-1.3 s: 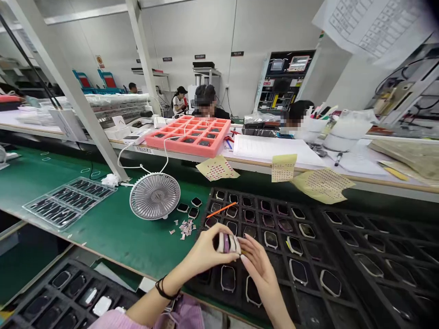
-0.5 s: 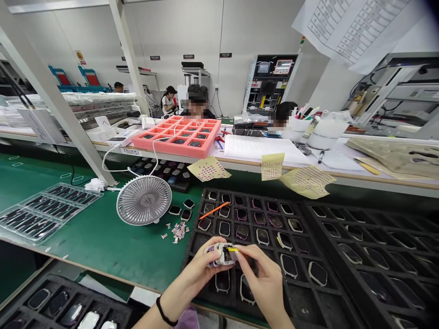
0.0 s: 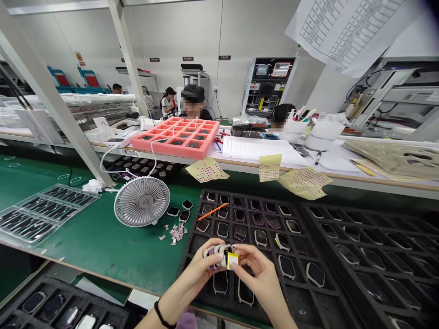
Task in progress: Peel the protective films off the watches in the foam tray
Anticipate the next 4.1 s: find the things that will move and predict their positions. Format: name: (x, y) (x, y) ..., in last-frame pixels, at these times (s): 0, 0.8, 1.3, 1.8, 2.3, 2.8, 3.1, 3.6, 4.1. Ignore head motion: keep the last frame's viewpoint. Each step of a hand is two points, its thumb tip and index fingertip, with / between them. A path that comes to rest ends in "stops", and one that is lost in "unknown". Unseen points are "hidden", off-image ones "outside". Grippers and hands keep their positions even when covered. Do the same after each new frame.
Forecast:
stack of purple and cream smartwatches: (222, 257) (219, 257) (222, 251) (230, 270) (231, 260) (232, 260) (233, 260) (231, 281) (221, 305)
left hand: (223, 257)/(223, 245) (220, 248)/(222, 246) (217, 251)/(223, 238) (227, 286)/(236, 253) (184, 237)/(186, 235) (186, 229)/(189, 231) (209, 268)/(220, 267) (214, 289)/(221, 290) (210, 321)/(208, 299)
right hand: (231, 262)/(232, 248) (234, 275)/(223, 262) (240, 276)/(239, 252) (224, 273)/(228, 244) (237, 248)/(224, 241) (236, 245)/(222, 241) (236, 245)/(220, 239) (230, 265)/(213, 252) (218, 290)/(202, 280)

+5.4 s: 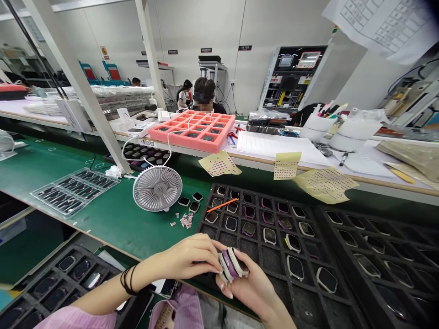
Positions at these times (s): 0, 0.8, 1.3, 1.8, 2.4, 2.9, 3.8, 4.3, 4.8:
stack of purple and cream smartwatches: (232, 265) (224, 279) (213, 278) (229, 260) (242, 254) (245, 254) (241, 250) stops
left hand: (219, 271)/(225, 274) (215, 286)/(212, 277) (202, 257)/(195, 250) (173, 225)/(173, 228) (234, 244)/(234, 246) (236, 243)/(237, 244) (232, 265)/(236, 241) (187, 226)/(191, 225) (187, 219)/(190, 218)
right hand: (231, 247)/(211, 241) (220, 263)/(206, 264) (215, 263)/(202, 249) (234, 248)/(224, 232) (245, 251)/(251, 229) (246, 253)/(255, 231) (242, 247)/(251, 227) unknown

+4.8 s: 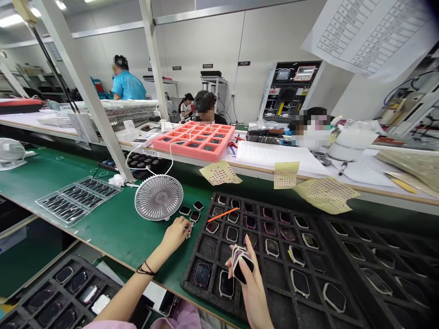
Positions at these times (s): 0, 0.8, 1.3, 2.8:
stack of purple and cream smartwatches: (241, 262) (242, 261) (248, 260) (260, 255)
left hand: (188, 229)/(191, 227) (189, 226)/(192, 226) (237, 256)/(249, 247) (247, 279)/(258, 241)
right hand: (243, 257)/(248, 237) (249, 253)/(247, 233) (250, 259)/(256, 238) (259, 251)/(274, 230)

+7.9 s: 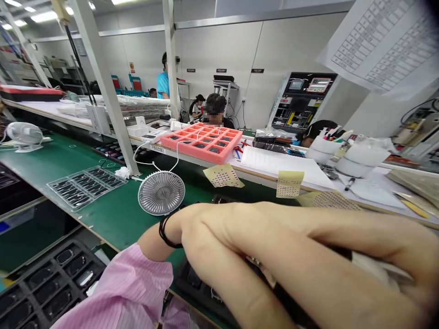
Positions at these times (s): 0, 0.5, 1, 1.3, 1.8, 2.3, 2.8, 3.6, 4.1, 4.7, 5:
stack of purple and cream smartwatches: hidden hidden (254, 250) (249, 251) (246, 255) (244, 265) stops
stack of cream smartwatches: hidden hidden hidden hidden hidden hidden hidden (297, 292) (338, 305) (292, 292) (250, 305)

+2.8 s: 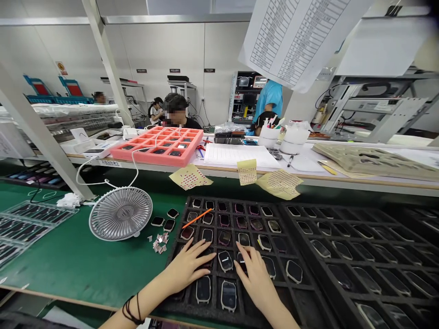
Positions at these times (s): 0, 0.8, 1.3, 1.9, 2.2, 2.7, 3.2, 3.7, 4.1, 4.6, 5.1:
stack of cream smartwatches: hidden (270, 266) (298, 263) (264, 269) (233, 298) (231, 292) (208, 296) (208, 295) (205, 276) (202, 269) (208, 269)
left hand: (208, 273)/(218, 255) (271, 277)/(274, 264) (296, 275)/(306, 260) (269, 285)/(276, 272) (231, 307)/(240, 300) (232, 313)/(240, 292) (202, 308)/(212, 287) (204, 309)/(215, 282) (205, 289)/(211, 267) (184, 259)/(190, 247) (162, 243)/(166, 242)
right hand: (237, 260)/(235, 242) (227, 302)/(222, 275) (232, 297)/(223, 275) (296, 296)/(290, 312) (289, 285)/(281, 301) (277, 286)/(269, 301) (264, 285)/(257, 301) (240, 281)/(236, 298) (216, 272)/(213, 256) (203, 259)/(198, 250) (212, 256)/(203, 247)

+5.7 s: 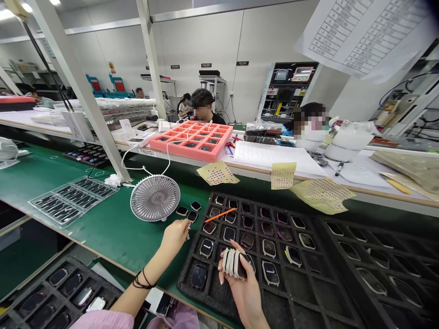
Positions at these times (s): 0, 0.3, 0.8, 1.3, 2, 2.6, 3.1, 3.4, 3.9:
stack of cream smartwatches: (235, 263) (236, 264) (238, 264) (237, 268) (237, 270) (238, 278) (238, 281) (238, 271) (241, 267)
small pink and silver part: hidden (182, 229) (223, 251) (222, 250) (226, 254) hidden hidden hidden hidden
left hand: (185, 226)/(189, 226) (186, 226)/(191, 223) (221, 250)/(219, 241) (224, 250)/(221, 239) (227, 255)/(224, 249) (228, 263)/(222, 257) (228, 268)/(239, 262) (197, 238)/(199, 239) (182, 236)/(184, 237)
right hand: (241, 254)/(233, 241) (242, 254)/(234, 241) (245, 256)/(237, 241) (240, 263)/(240, 242) (239, 265)/(241, 242) (244, 273)/(243, 243) (247, 275)/(241, 245) (246, 262)/(243, 237) (248, 256)/(243, 236)

